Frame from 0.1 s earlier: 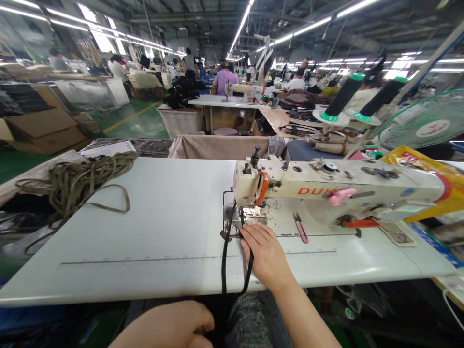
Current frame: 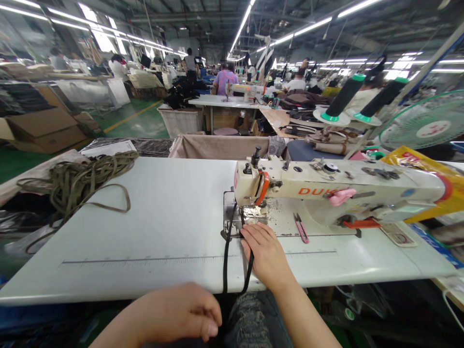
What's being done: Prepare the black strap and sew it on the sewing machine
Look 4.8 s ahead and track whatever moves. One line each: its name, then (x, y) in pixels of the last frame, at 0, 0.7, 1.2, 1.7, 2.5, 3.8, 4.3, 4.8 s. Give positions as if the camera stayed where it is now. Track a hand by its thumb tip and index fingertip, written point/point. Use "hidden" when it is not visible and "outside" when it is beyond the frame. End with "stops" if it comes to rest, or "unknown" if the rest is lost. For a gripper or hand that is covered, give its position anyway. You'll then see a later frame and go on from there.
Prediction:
black strap: (249, 269) (249, 267) (249, 269) (249, 268) (249, 269) (252, 255) (248, 261) (247, 259)
left hand: (215, 322)/(220, 326) (232, 217)/(228, 222) (219, 250)/(218, 244) (211, 260)/(210, 250) (194, 311)/(201, 302) (256, 281)/(252, 266) (261, 308)/(253, 306) (255, 318)/(256, 320)
right hand: (243, 240)/(239, 231) (244, 241)/(238, 231) (243, 240)/(239, 230) (243, 240)/(239, 231) (243, 240)/(240, 230) (260, 254)/(248, 245) (269, 248)/(263, 245) (361, 251)/(379, 234)

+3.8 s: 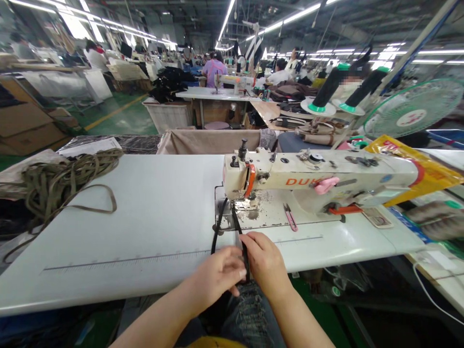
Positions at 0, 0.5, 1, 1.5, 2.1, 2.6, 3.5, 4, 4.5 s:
black strap: (243, 246) (240, 252) (239, 250) (242, 244) (240, 239) (241, 241) (242, 252) (244, 256) (244, 256)
pink thread snips: (290, 217) (290, 217) (290, 217) (288, 217) (340, 200) (332, 194) stops
left hand: (247, 270)/(243, 256) (252, 295)/(245, 294) (247, 304)/(249, 306) (225, 269)/(227, 275) (227, 214)/(223, 217) (216, 240)/(212, 242) (187, 256)/(187, 242) (176, 256)/(177, 247) (165, 260)/(166, 255)
right hand: (252, 245)/(240, 237) (259, 238)/(254, 236) (343, 235)/(360, 218) (295, 224)/(295, 225) (340, 207)/(330, 206) (262, 279)/(241, 259) (234, 230)/(231, 220) (235, 236)/(231, 224) (235, 236)/(231, 224)

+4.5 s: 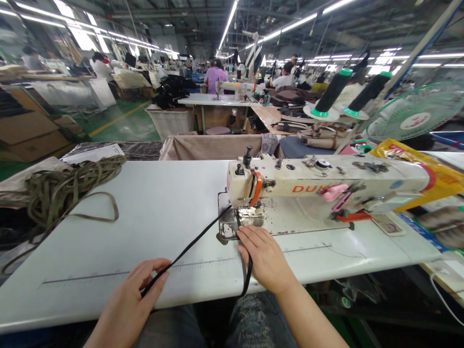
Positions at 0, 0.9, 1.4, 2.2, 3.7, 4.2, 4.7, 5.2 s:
black strap: (249, 267) (249, 269) (249, 269) (248, 270) (230, 269) (257, 302) (269, 297) (267, 291)
right hand: (240, 245)/(235, 232) (240, 245)/(235, 233) (240, 245)/(235, 233) (240, 244)/(235, 233) (236, 270)/(225, 253) (288, 313)/(284, 318) (309, 312)/(304, 317) (306, 304)/(303, 312)

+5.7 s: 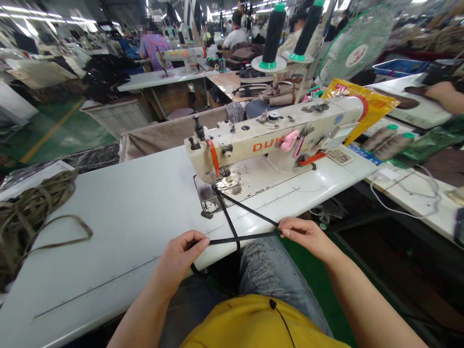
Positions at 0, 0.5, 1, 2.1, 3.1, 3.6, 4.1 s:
black strap: (245, 237) (249, 252) (254, 245) (252, 240) (251, 249) (248, 251) (231, 228)
left hand: (209, 238)/(206, 246) (225, 233)/(224, 237) (243, 215)/(242, 219) (238, 217)/(236, 223) (232, 240)/(232, 236) (228, 244)/(229, 239) (235, 254)/(242, 254)
right hand: (282, 231)/(282, 237) (279, 272)/(275, 273) (275, 275)/(276, 287) (278, 268)/(278, 279) (285, 267)/(280, 271) (283, 268)/(280, 274) (231, 331)/(220, 340)

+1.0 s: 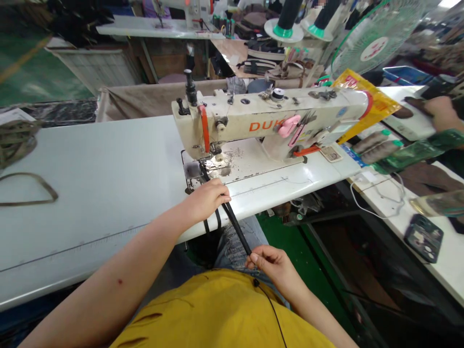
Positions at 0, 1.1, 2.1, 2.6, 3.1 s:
black strap: (236, 225) (234, 221) (232, 229) (229, 230) (215, 207)
left hand: (229, 196)/(227, 201) (224, 198)/(221, 203) (214, 219)/(215, 215) (210, 222)/(212, 218) (215, 231)/(222, 233)
right hand: (250, 254)/(249, 264) (255, 248)/(253, 257) (262, 247)/(256, 250) (259, 249)/(255, 253) (201, 300)/(189, 306)

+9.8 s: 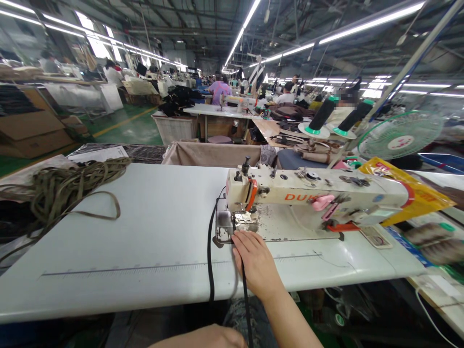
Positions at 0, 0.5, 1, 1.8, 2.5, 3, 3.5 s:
black strap: (244, 278) (245, 279) (244, 283) (246, 293) stops

